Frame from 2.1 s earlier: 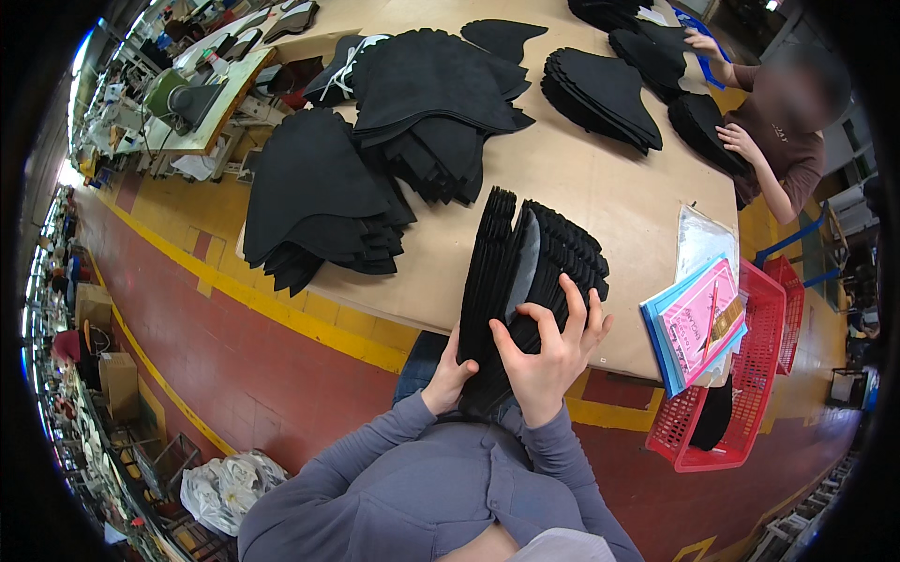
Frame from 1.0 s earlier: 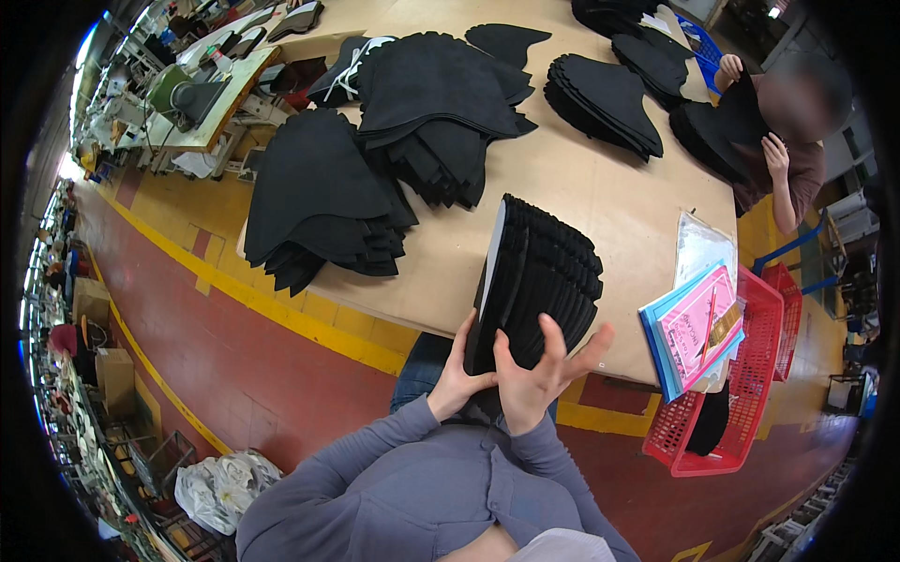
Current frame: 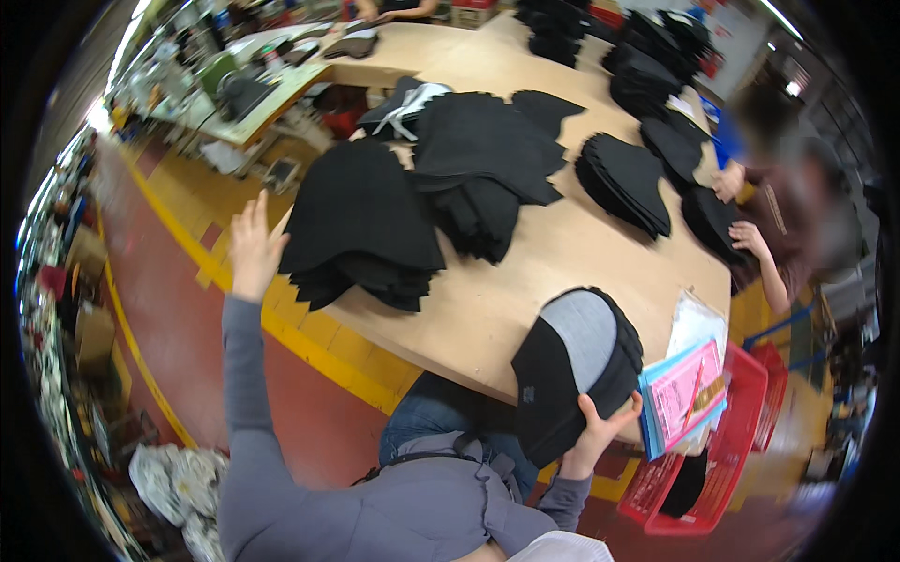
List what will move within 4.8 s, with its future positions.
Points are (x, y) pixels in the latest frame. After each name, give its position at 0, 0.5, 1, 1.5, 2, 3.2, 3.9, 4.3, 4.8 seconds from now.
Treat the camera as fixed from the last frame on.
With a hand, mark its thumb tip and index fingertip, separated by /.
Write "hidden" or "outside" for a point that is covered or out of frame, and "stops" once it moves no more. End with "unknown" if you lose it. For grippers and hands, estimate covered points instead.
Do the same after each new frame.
stack of black fabric shoe pieces: (574, 372) (505, 320) (546, 334) (551, 377) (617, 348) (599, 321) (647, 328) stops
stack of black fabric shoe pieces: (481, 143) (481, 143) (481, 143) (481, 143) (481, 143) (496, 157) (510, 192) (520, 320) (567, 314)
left hand: (304, 231)/(290, 190) (466, 338)/(459, 312) (483, 370)/(487, 328) (519, 366)/(530, 325) (561, 338)/(557, 313) (466, 154)/(454, 165) (486, 192)/(482, 174) (479, 303)/(487, 281) (507, 313)/(513, 268)
right hand: (581, 396)/(634, 385) (474, 348)/(478, 323) (549, 359)/(578, 315) (577, 366)/(598, 348) (635, 366)/(643, 359) (640, 328)/(631, 339) (611, 337)/(643, 324) (577, 380)/(581, 343) (592, 402)/(621, 347)

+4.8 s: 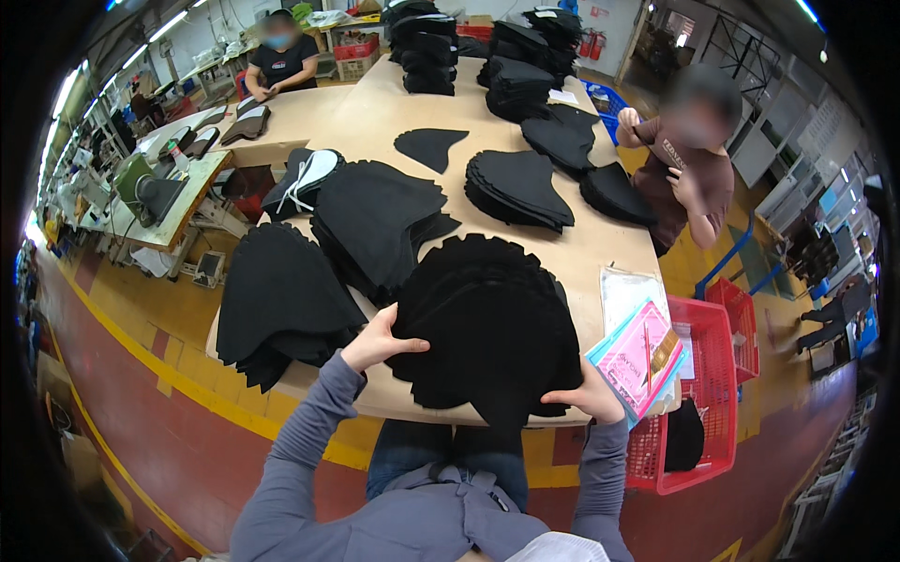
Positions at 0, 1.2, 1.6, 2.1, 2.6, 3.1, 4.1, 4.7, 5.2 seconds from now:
stack of black fabric shoe pieces: (485, 330) (472, 347) (516, 326) (483, 359) (466, 374) (447, 373) (461, 396) (477, 390) (467, 383)
left hand: (429, 346)/(425, 305) (418, 357)/(392, 340) (472, 363)/(463, 327) (461, 388)/(449, 360) (464, 394)/(428, 324) (461, 407)/(437, 336) (419, 377)/(406, 332) (472, 403)/(460, 341) (471, 405)/(454, 334)
right hand: (539, 401)/(551, 342) (498, 371)/(513, 350) (548, 384)/(581, 341) (582, 363)/(550, 341) (525, 390)/(540, 347) (420, 412)/(476, 330) (526, 371)/(530, 335) (529, 412)/(555, 359) (467, 418)/(510, 366)

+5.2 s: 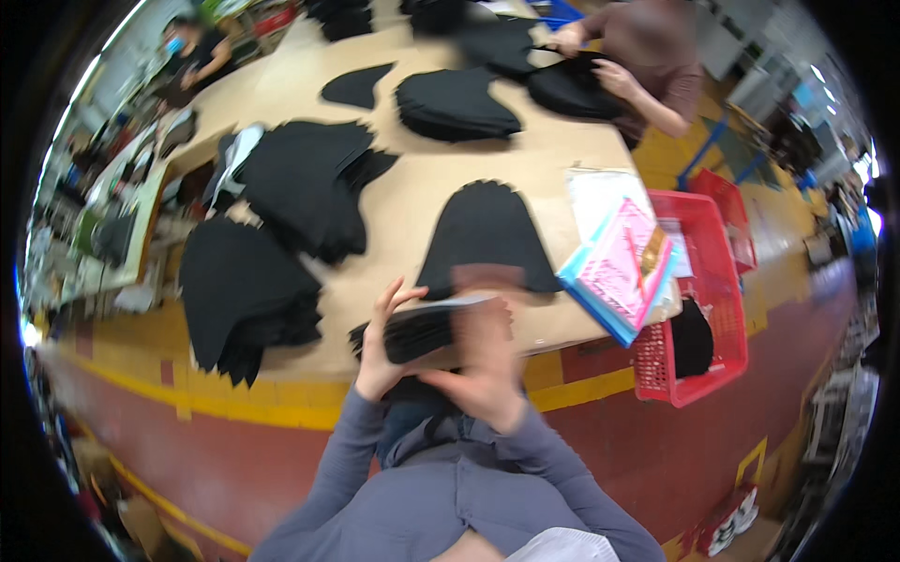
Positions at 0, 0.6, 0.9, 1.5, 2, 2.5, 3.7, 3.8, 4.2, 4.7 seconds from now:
stack of black fabric shoe pieces: (422, 329) (465, 336) (438, 327) (413, 366) (444, 296) (425, 301) (439, 293) (442, 312) (431, 296) (405, 255)
stack of black fabric shoe pieces: (307, 171) (307, 171) (307, 171) (307, 171) (307, 171) (299, 179) (339, 184) (394, 196) (451, 280) (440, 330)
left hand: (440, 349)/(399, 278) (422, 343)/(402, 287) (407, 337)/(401, 311) (405, 339)/(406, 307) (422, 296)/(401, 258) (286, 196)/(272, 209) (302, 201)/(302, 176) (328, 222)/(332, 189) (401, 309)/(401, 287) (393, 324)/(370, 274)
right hand: (427, 370)/(456, 302) (432, 359)/(457, 300) (436, 360)/(499, 309) (519, 333)/(536, 309) (512, 320)/(518, 299) (495, 311)/(501, 297) (522, 292)/(512, 287) (529, 294)/(519, 289) (499, 320)/(534, 244) (483, 329)/(517, 264)

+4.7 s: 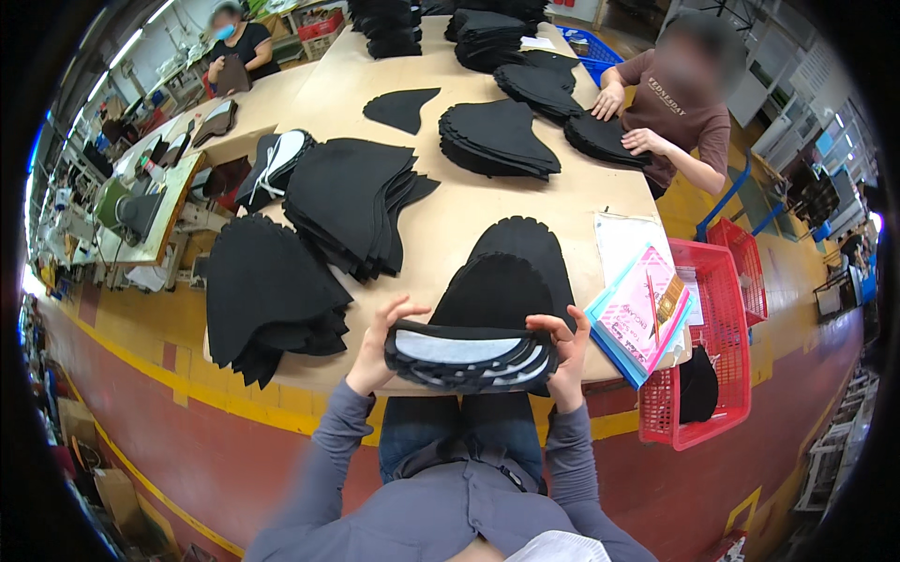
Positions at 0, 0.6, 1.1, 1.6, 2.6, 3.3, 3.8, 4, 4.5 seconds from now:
stack of black fabric shoe pieces: (492, 292) (492, 292) (492, 292) (497, 300) (504, 311) (471, 321) (454, 341) (447, 346) (435, 300)
stack of black fabric shoe pieces: (470, 357) (468, 317) (461, 375) (467, 305) hidden hidden hidden hidden hidden
left hand: (425, 345)/(411, 294) (389, 352)/(364, 332) (436, 336)/(416, 291) (418, 329)/(414, 310) (463, 317)/(449, 291) (424, 343)/(409, 309) (425, 354)/(406, 310) (412, 353)/(395, 312) (453, 379)/(408, 340)
right hand: (510, 361)/(551, 304) (510, 337)/(529, 316) (604, 312)/(568, 277) (527, 336)/(533, 304) (553, 335)/(569, 315) (504, 362)/(544, 314) (489, 353)/(508, 307) (485, 358)/(505, 325) (459, 355)/(481, 333)

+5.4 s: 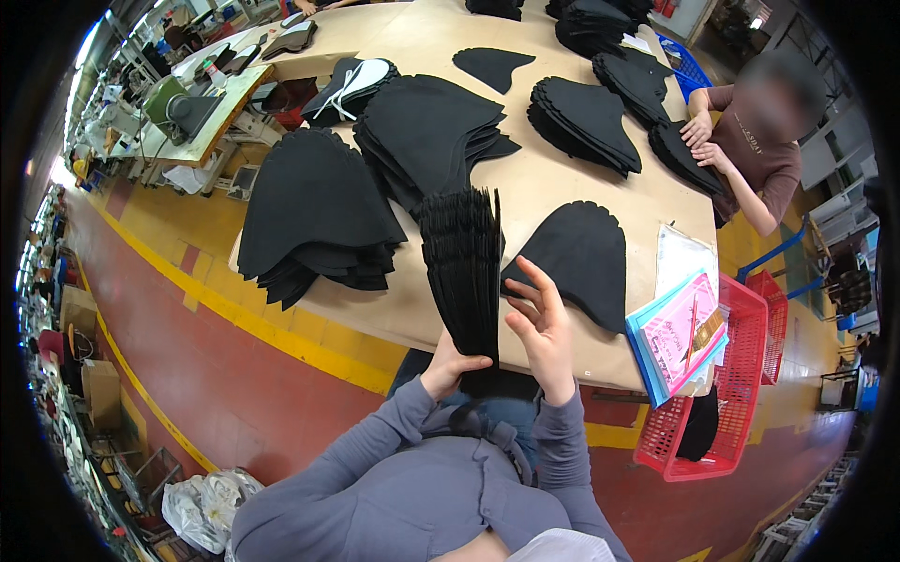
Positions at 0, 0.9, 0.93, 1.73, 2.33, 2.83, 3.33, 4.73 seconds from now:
stack of black fabric shoe pieces: (464, 274) (486, 280) (487, 278) (493, 278) stops
right hand: (504, 314)/(528, 262) (528, 313)/(533, 287) (530, 312)/(530, 287) (516, 313)/(539, 274) (492, 320)/(510, 296) (517, 313)/(520, 291) (496, 313)/(509, 294) (488, 317)/(496, 298)

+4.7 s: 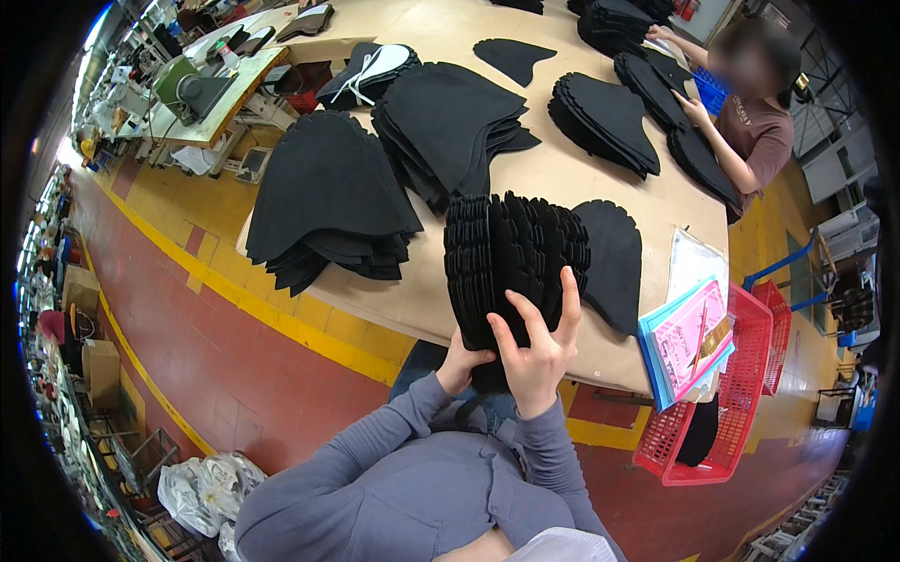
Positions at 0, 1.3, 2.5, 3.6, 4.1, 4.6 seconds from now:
stack of black fabric shoe pieces: (512, 270) (514, 270) (549, 307) (466, 312) (549, 307) (588, 261)
stack of black fabric shoe pieces: hidden hidden (427, 100) (448, 112) stops
left hand: (500, 355)/(489, 307) (500, 355)/(492, 307) (521, 176)/(452, 137) (424, 331)/(418, 288) (511, 313)/(511, 273) (568, 240)/(547, 238)
right hand: (505, 314)/(514, 295) (488, 321)/(508, 298) (575, 339)/(596, 315) (504, 320)/(545, 260) (556, 354)/(590, 335) (626, 275)/(627, 284)

